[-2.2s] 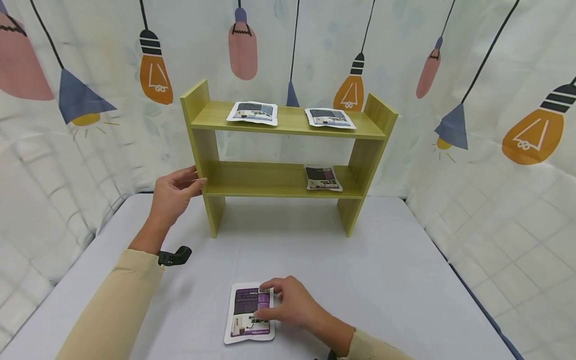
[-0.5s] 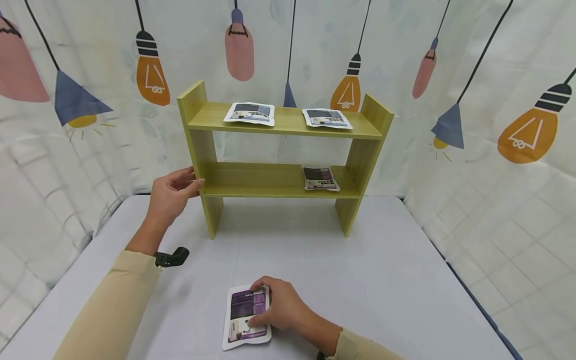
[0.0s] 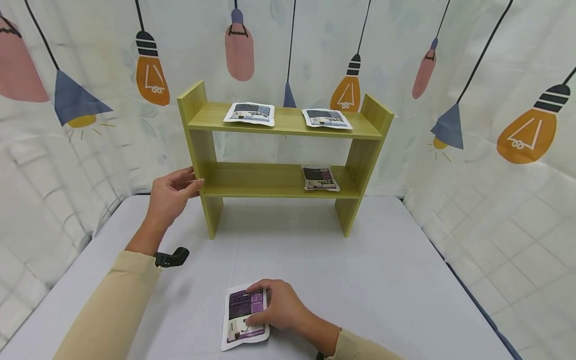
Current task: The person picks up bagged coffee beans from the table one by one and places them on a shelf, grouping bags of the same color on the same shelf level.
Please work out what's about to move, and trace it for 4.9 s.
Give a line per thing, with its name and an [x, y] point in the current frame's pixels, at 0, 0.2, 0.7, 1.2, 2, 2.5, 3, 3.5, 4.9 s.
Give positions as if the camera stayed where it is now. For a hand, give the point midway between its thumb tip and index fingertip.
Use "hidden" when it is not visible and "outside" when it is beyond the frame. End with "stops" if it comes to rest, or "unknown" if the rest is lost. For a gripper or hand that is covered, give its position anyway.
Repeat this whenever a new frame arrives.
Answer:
purple and white coffee bag: [246, 316] [245, 315] [244, 313] [241, 306] [235, 285] [232, 271] [233, 258] [232, 247] [235, 216]
right hand: [235, 314] [235, 314] [233, 311] [230, 303] [226, 282] [224, 270] [225, 256] [225, 244] [228, 215]

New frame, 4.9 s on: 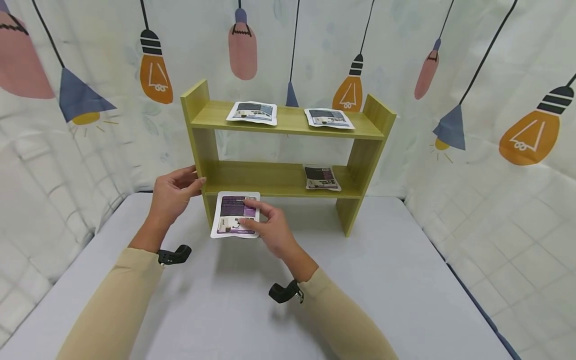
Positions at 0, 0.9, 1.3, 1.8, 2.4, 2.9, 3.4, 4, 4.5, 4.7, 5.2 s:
purple and white coffee bag: [237, 214] [240, 203] [239, 199] [238, 199] [237, 195] [238, 192] [239, 189] [239, 188] [239, 185] stops
right hand: [230, 213] [234, 204] [232, 205] [231, 206] [230, 204] [230, 201] [231, 198] [231, 196] [232, 193] stops

